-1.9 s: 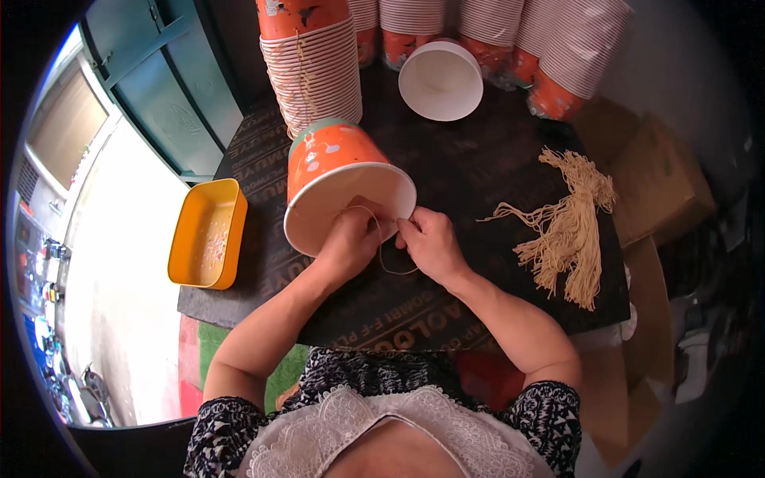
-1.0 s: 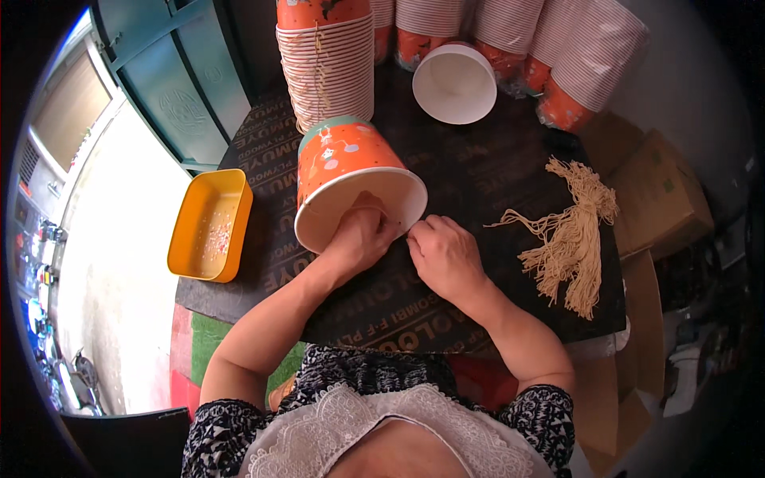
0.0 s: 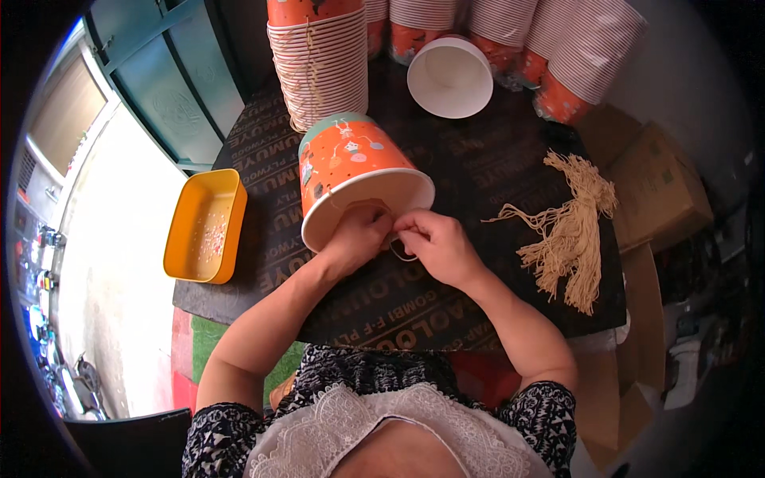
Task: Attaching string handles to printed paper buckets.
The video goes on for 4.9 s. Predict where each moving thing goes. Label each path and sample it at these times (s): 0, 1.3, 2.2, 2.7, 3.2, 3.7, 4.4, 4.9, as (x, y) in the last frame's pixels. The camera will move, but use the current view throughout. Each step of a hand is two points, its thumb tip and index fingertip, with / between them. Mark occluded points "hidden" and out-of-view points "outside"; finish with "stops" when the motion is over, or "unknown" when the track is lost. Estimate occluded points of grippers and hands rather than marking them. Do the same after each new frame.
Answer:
beige string handle: (399, 255) (363, 254) (364, 251) (373, 230) (370, 231) (363, 247) (370, 261) (363, 264)
left hand: (392, 219)/(394, 230) (394, 225)/(395, 229) (397, 225)/(395, 224) (401, 222)/(393, 224) (394, 230)/(389, 234) (391, 220)/(395, 208) (392, 224)/(384, 222) (390, 225)/(385, 220)
right hand: (404, 231)/(399, 227) (422, 218)/(419, 202) (405, 219)/(409, 216) (407, 223)/(411, 218) (410, 217)/(409, 209) (409, 216)/(403, 201) (411, 216)/(403, 200) (408, 222)/(408, 216)

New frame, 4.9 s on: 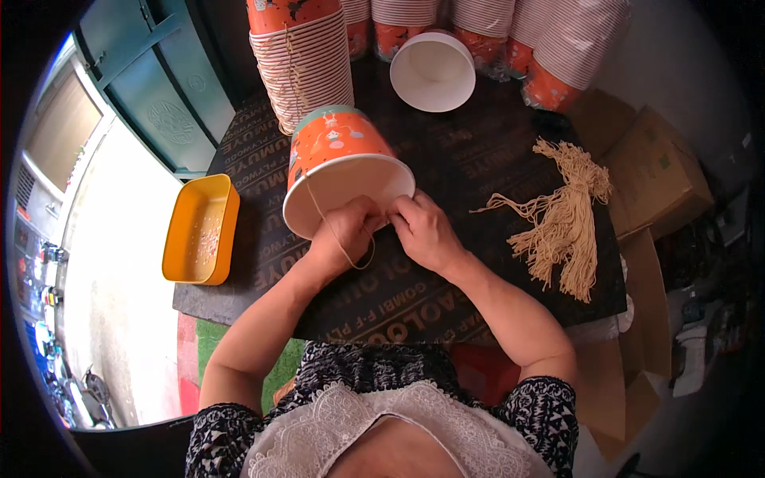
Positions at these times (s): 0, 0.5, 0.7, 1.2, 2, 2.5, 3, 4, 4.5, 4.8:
orange printed paper bucket: (345, 172) (334, 173) (332, 173) (330, 175) (342, 170) stops
beige string handle: (353, 261) (349, 251) (348, 252) (337, 257) (355, 259) (355, 253) (362, 249) (362, 222) stops
left hand: (378, 220)/(373, 216) (368, 214)/(366, 211) (361, 217)/(361, 215) (377, 218)/(375, 223) (378, 231)/(379, 225) (375, 228)/(377, 224) (386, 225)/(385, 221) (376, 204)/(378, 213) (368, 218)/(370, 209) (371, 223)/(371, 218)

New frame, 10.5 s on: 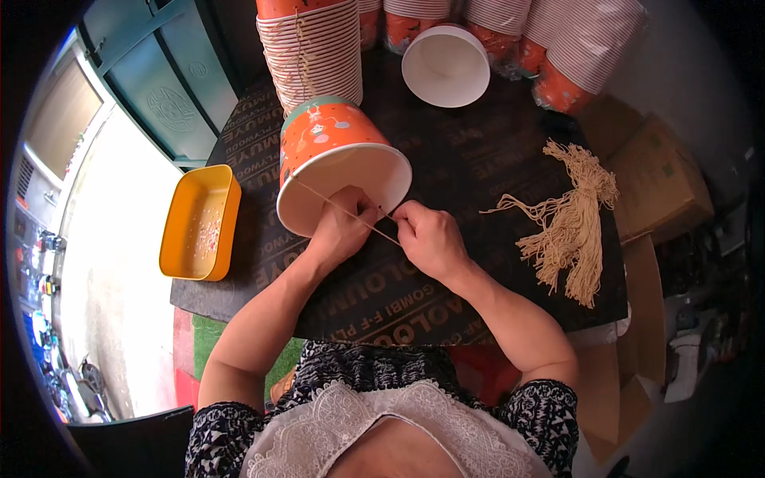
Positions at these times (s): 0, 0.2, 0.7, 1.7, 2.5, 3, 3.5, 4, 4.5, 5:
orange printed paper bucket: (342, 165) (341, 164) (347, 159) (285, 68) (274, 36) (240, 43) (204, 45) (253, 62) (232, 74) (206, 65)
beige string handle: (365, 222) (362, 223) (371, 220) (317, 192) (273, 159) (246, 138) (249, 132) (297, 193) (288, 202) (248, 196)
left hand: (376, 213)/(369, 212) (375, 213)/(367, 215) (378, 208)/(369, 212) (179, 80)/(231, 74) (253, 25)/(239, 41) (216, 34)/(192, 52) (153, 45)/(175, 56) (174, 54)/(195, 63) (158, 71)/(193, 79) (155, 68)/(176, 73)
right hand: (400, 218)/(398, 215) (404, 223)/(401, 220) (398, 215)/(407, 214) (387, 89)/(384, 86) (269, 121)/(272, 107) (257, 152)/(259, 149) (311, 90)/(318, 82) (328, 88)/(335, 69) (312, 114)/(319, 104) (312, 113)/(321, 87)

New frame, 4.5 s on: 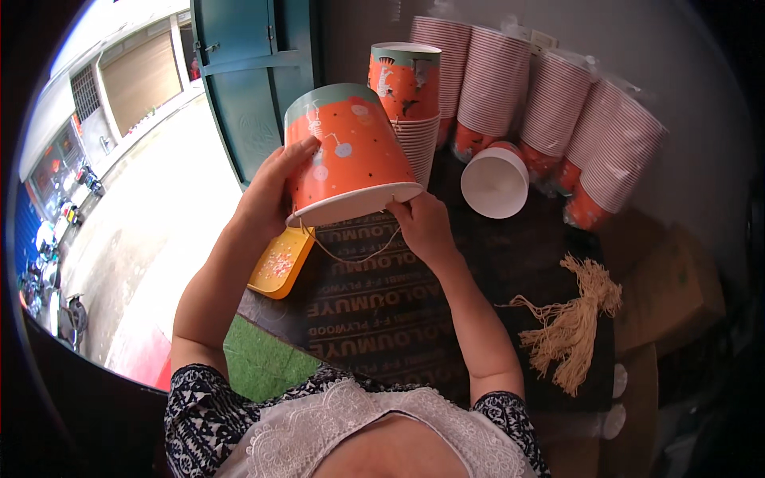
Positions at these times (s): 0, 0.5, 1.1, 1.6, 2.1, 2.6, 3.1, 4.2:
orange printed paper bucket: (348, 155) (331, 143) (379, 156) (339, 134) (300, 67) (322, 45) (352, 31) (404, 50)
beige string handle: (356, 261) (343, 247) (341, 229) (340, 215) (307, 122) (336, 113) (356, 92) hidden
left hand: (310, 138)/(321, 148) (310, 136)/(309, 137) (360, 153)/(328, 137) (321, 133)/(289, 120) (298, 62)/(265, 66) (320, 36)/(292, 45) (346, 25)/(316, 27) (413, 54)/(363, 24)
right hand: (392, 203)/(398, 196) (393, 203)/(405, 186) (352, 227)/(348, 215) (353, 220)/(360, 201) (492, 187)/(478, 177) (551, 193)/(539, 177) (553, 186)/(540, 172) (543, 182)/(528, 172)

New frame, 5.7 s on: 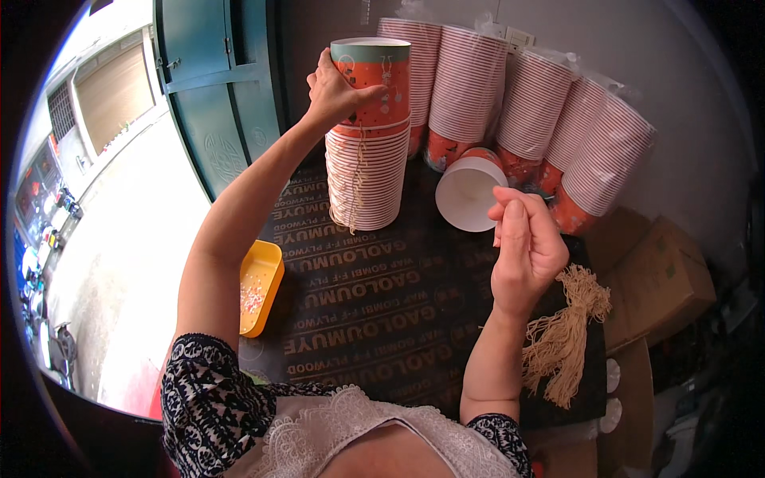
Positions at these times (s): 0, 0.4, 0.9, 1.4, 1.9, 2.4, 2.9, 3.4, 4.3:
left hand: (385, 93)/(328, 52) (386, 95)/(327, 54) (384, 97)/(330, 56) (378, 96)/(332, 56) (378, 96)/(331, 66) (428, 250)/(424, 224) (401, 288)/(401, 282) (405, 294)/(404, 294) (407, 305)/(404, 304)
right hand: (513, 202)/(498, 192) (510, 199)/(496, 190) (507, 198)/(492, 189) (539, 201)/(524, 193) (621, 278)/(603, 247) (522, 203)/(526, 201) (491, 184)/(493, 172) (486, 167)/(486, 163) (494, 179)/(493, 176)

